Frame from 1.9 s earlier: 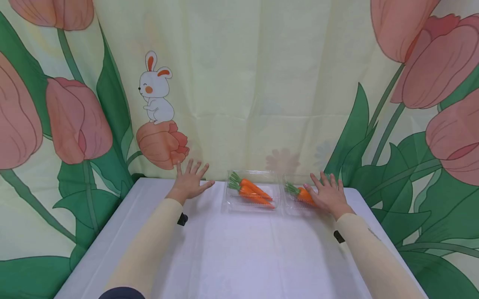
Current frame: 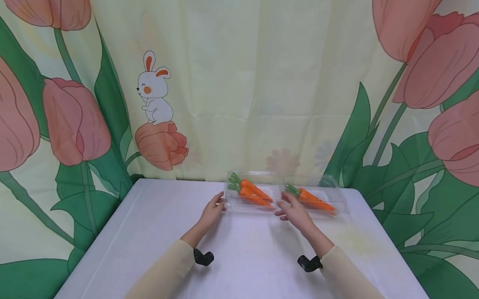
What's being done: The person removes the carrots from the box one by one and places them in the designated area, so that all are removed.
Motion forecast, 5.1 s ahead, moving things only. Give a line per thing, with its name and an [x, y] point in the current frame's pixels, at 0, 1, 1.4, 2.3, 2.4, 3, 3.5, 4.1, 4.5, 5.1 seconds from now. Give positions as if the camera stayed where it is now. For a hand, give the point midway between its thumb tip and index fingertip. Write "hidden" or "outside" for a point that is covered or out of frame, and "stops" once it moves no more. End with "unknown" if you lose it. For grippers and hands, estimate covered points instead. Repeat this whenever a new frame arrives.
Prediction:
clear plastic clamshell box: [253, 193] [253, 202] [253, 208] [253, 220] [254, 220] [254, 224] stops
left hand: [226, 198] [223, 208] [222, 215] [222, 229] [223, 231] [224, 237] [224, 239] [224, 241] [223, 240] [216, 226]
right hand: [282, 198] [290, 210] [292, 217] [290, 232] [291, 234] [292, 242] stops

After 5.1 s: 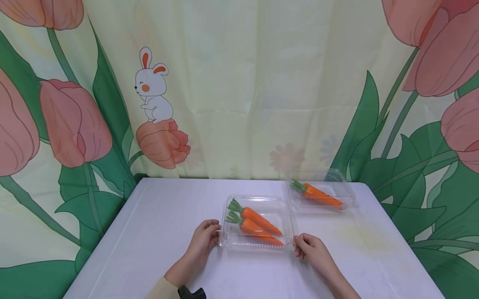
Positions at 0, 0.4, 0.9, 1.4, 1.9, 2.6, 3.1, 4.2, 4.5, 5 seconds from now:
left hand: [220, 225] [225, 217] [226, 214] [226, 215] [226, 216] stops
right hand: [297, 243] [297, 244] [297, 242] [297, 234] [297, 228] [298, 210] [304, 195] [295, 186] [294, 189] [292, 192]

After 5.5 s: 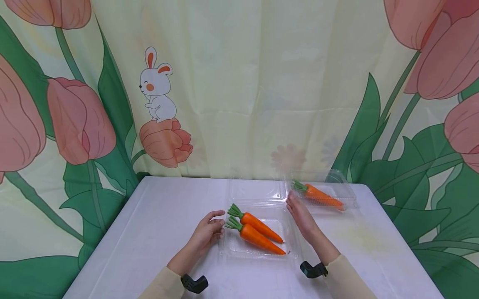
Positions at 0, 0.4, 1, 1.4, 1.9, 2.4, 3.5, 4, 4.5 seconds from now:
right hand: [293, 195] [285, 199] [283, 201] [274, 207] [259, 228] [254, 235] [253, 238] [253, 238] [252, 231]

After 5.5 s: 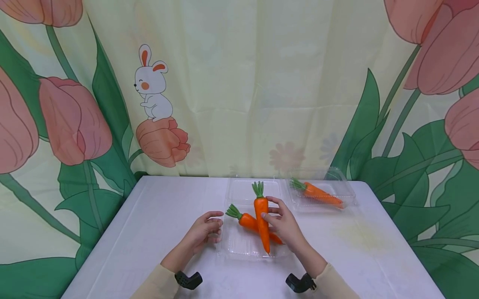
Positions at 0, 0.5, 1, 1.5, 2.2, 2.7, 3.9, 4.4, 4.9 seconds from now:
orange carrot with green top: [263, 219] [269, 217] [277, 220] [290, 226] [302, 239] [306, 248] stops
right hand: [267, 207] [274, 203] [282, 204] [294, 211] [304, 222] [309, 231] [312, 233] [313, 230] [313, 227]

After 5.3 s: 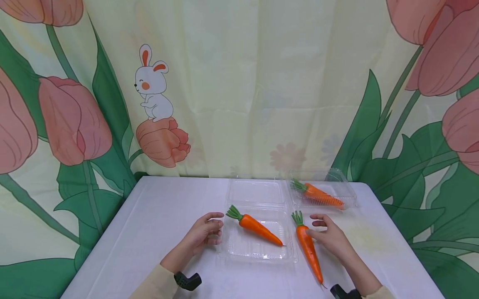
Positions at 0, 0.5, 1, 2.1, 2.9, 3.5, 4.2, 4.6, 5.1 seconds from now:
right hand: [311, 224] [301, 217] [287, 213] [261, 222] [252, 229] [252, 228] [254, 222] [258, 218] [265, 216]

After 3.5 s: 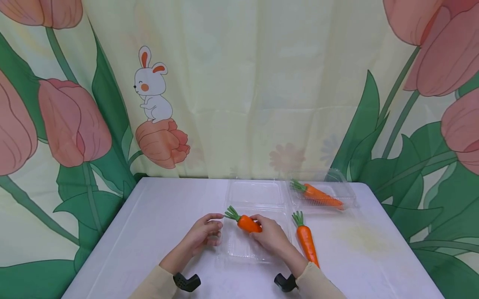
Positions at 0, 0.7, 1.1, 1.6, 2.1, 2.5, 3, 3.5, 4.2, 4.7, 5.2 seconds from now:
orange carrot with green top: [255, 228] [256, 227] [258, 224] [263, 223] [272, 222] [280, 224] [290, 227] [301, 231] [319, 246] [326, 254] [324, 251]
right hand: [252, 229] [254, 223] [257, 219] [264, 217] [275, 212] [282, 213] [292, 215] [303, 219] [319, 232] [326, 240] [324, 238]

